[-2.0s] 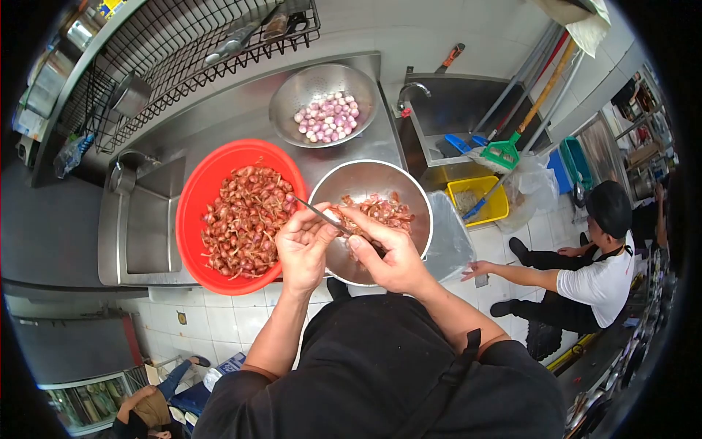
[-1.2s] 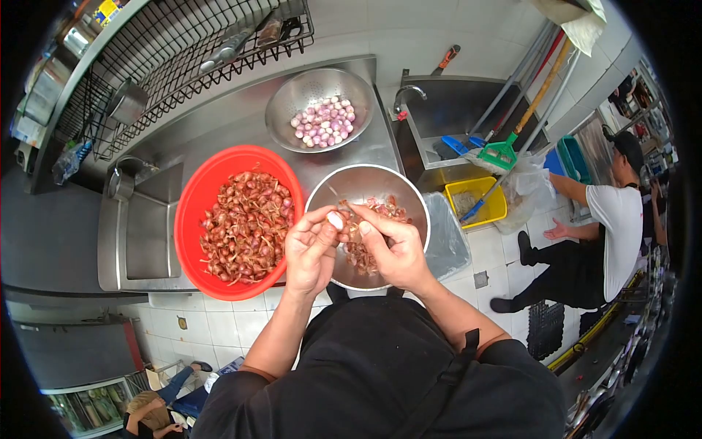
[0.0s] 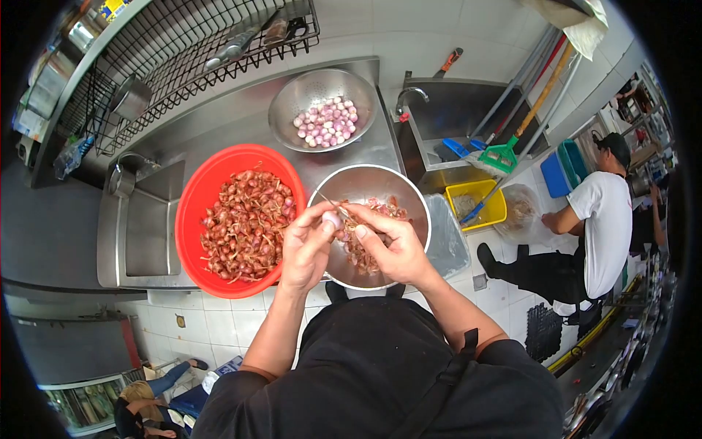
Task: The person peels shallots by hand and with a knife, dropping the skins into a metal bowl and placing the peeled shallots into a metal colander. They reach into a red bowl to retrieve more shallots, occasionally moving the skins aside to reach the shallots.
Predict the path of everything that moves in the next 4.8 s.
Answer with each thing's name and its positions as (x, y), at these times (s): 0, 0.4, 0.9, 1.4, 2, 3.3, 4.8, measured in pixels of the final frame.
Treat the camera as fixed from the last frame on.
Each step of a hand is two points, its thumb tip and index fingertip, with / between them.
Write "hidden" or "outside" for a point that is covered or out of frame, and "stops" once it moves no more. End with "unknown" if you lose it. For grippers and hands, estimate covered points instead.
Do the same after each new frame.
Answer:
small dark-handled knife: (348, 215) (371, 198) (334, 229) (329, 232) (312, 222) (372, 228) (360, 222)
small shallot: (331, 219) (327, 216) (328, 223) (320, 223) (287, 219) hidden hidden
left hand: (328, 224)/(333, 203) (322, 217)/(328, 198) (332, 228)/(324, 207) (324, 230)/(315, 211) (282, 224)/(284, 206) (283, 210)/(280, 203) (318, 215)/(318, 200)
right hand: (357, 230)/(347, 206) (382, 211)/(379, 191) (351, 243)/(339, 214) (347, 239)/(334, 212) (317, 232)/(314, 206) (373, 231)/(380, 227) (363, 238)/(361, 214)

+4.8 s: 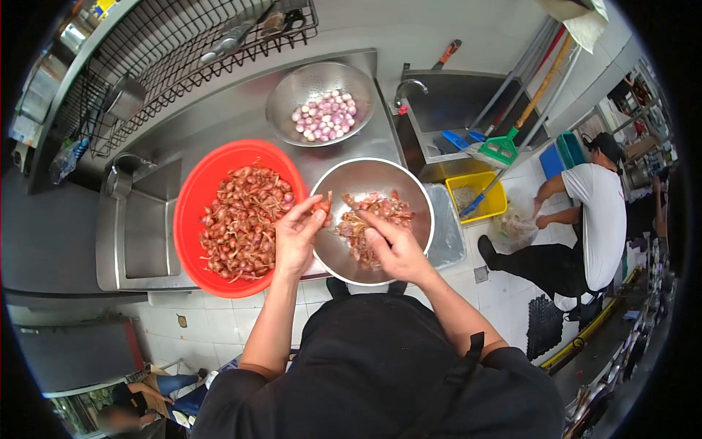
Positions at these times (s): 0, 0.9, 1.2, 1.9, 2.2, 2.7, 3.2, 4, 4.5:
small dark-handled knife: (363, 217) (363, 205) (369, 201) (397, 188) (393, 199) (362, 214) (369, 203) (346, 217) (358, 207)
small shallot: (322, 209) (354, 207) (356, 209) (350, 207) (345, 208) (355, 216) (356, 210) (340, 210) (342, 211)
left hand: (320, 210)/(319, 195) (350, 215)/(340, 195) (343, 204)/(342, 190) (344, 210)/(347, 193) (346, 213)/(344, 193) (357, 219)/(349, 204) (346, 215)/(346, 195) (333, 212)/(338, 197) (335, 215)/(338, 199)
right hand: (367, 233)/(364, 209) (377, 215)/(365, 196) (382, 215)/(372, 195) (402, 200)/(397, 183) (398, 217)/(397, 196) (374, 231)/(368, 202) (380, 214)/(365, 205) (366, 238)/(362, 214) (368, 226)/(360, 203)

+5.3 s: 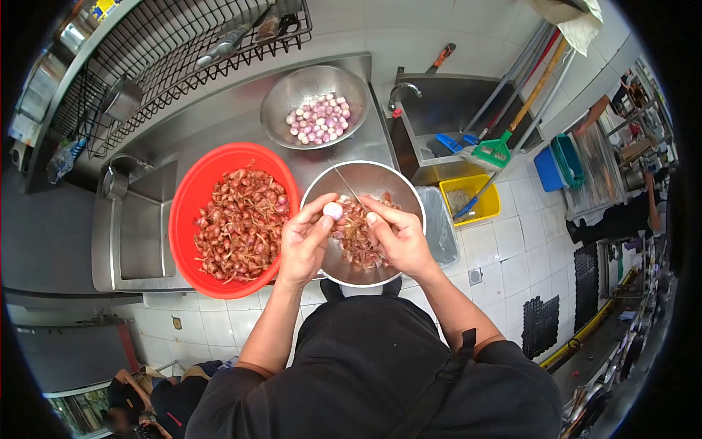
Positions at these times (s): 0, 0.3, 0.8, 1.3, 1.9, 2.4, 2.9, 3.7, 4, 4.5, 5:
small dark-handled knife: (358, 201) (345, 221) (358, 203) (354, 207) (356, 211) (345, 226) (343, 208) (341, 211) (355, 206) (340, 224) (342, 227)
left hand: (328, 215)/(332, 193) (341, 221)/(338, 198) (333, 218)/(337, 194) (337, 217)/(335, 197) (334, 220)/(332, 199) (340, 226)/(337, 202) (336, 224)/(340, 202) (329, 224)/(332, 205) (319, 217)/(329, 203) (332, 220)/(325, 208) (332, 221)/(325, 210)
right hand: (370, 217)/(360, 198) (359, 234)/(351, 202) (371, 222)/(360, 199) (367, 223)/(358, 202) (363, 229)/(353, 209) (360, 240)/(352, 208) (365, 231)/(352, 212) (358, 229)/(346, 209) (369, 222)/(357, 204) (354, 243)/(348, 211) (357, 239)/(348, 213)

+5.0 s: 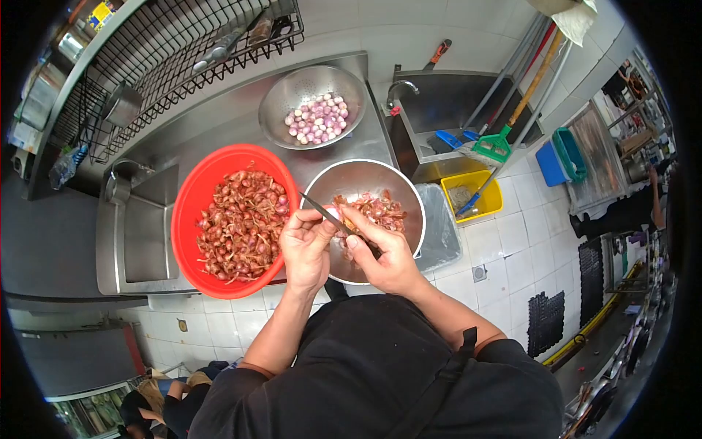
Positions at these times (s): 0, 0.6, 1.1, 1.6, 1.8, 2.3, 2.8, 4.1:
small dark-handled knife: (338, 224) (341, 223) (341, 207) (364, 219) (363, 222) (362, 221) (331, 218) (360, 210)
small shallot: (330, 214) (332, 215) (331, 218) (297, 163) hidden hidden hidden hidden
small shallot: hidden hidden hidden hidden hidden hidden (239, 206) (330, 209)
left hand: (328, 219)/(322, 208) (323, 221)/(322, 207) (324, 223)/(321, 204) (290, 167)/(284, 152) (297, 119)/(275, 108) (231, 207)/(230, 207) (237, 209)/(238, 198) (312, 211)/(321, 196)
right hand: (353, 236)/(343, 210) (357, 236)/(349, 206) (355, 225)/(345, 204) (371, 226)/(369, 224) (365, 226)/(365, 222) (367, 237)/(369, 218) (345, 232)/(337, 220) (375, 217)/(371, 200)

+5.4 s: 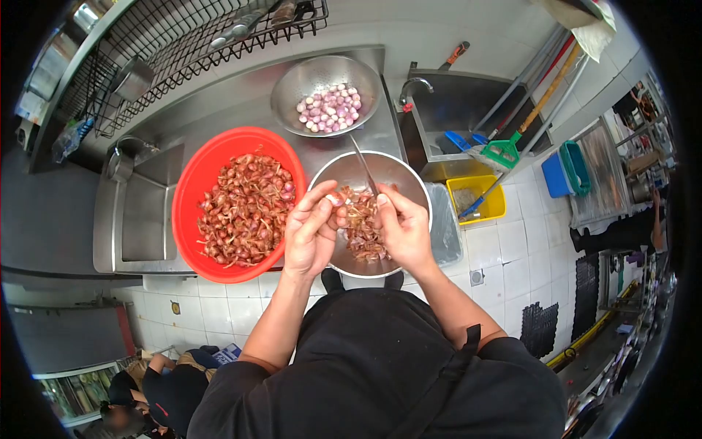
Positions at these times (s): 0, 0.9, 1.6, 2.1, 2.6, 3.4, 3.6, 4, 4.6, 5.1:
small dark-handled knife: (370, 180) (342, 191) (340, 197) (338, 188) (353, 185) (347, 180) (351, 180) (337, 201) (342, 197) (349, 191)
small shallot: (335, 199) (334, 202) (334, 202) (334, 198) (325, 199) (328, 200) (327, 199) (330, 202) (335, 204) (347, 207)
left hand: (322, 199)/(333, 179) (324, 205)/(334, 185) (327, 205)/(335, 185) (325, 199)/(333, 179) (321, 201)/(323, 180) (316, 203)/(322, 180) (320, 203)/(324, 182) (330, 207)/(326, 189) (331, 209)/(328, 190) (338, 209)/(337, 189)
right hand: (380, 198)/(372, 186) (359, 218)/(347, 197) (357, 214)/(347, 185) (358, 210)/(344, 190) (368, 203)/(359, 178) (365, 212)/(354, 191) (369, 205)/(361, 178) (356, 218)/(348, 188) (357, 216)/(350, 191) (361, 211)/(352, 193)

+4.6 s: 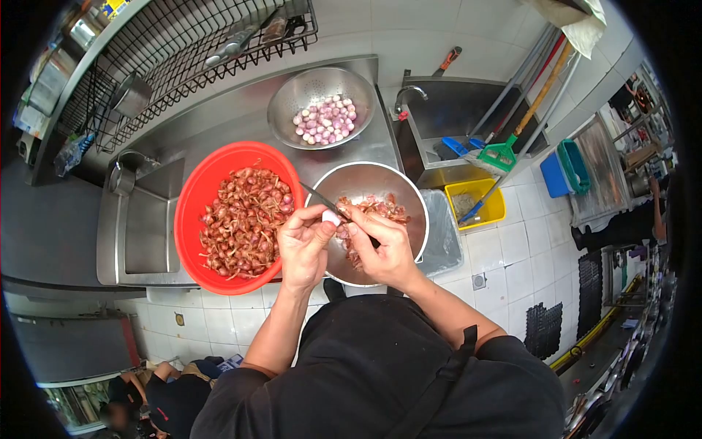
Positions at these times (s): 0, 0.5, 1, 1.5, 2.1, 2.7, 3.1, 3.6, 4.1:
small dark-handled knife: (337, 210) (343, 204) (364, 189) (341, 224) (377, 203) (379, 223) (363, 224) (370, 220) (358, 220)
left hand: (326, 222)/(322, 204) (333, 221)/(332, 202) (331, 216)/(329, 195) (326, 227)/(320, 204) (329, 224)/(322, 204) (294, 186)/(290, 184) (221, 219)/(214, 215) (212, 209)/(207, 217) (232, 207)/(227, 201)
right hand: (351, 228)/(345, 204) (355, 223)/(347, 206) (378, 211)/(367, 195) (361, 237)/(357, 215) (374, 218)/(365, 201) (374, 229)/(375, 212) (368, 244)/(368, 222) (371, 236)/(373, 220) (360, 230)/(361, 220)

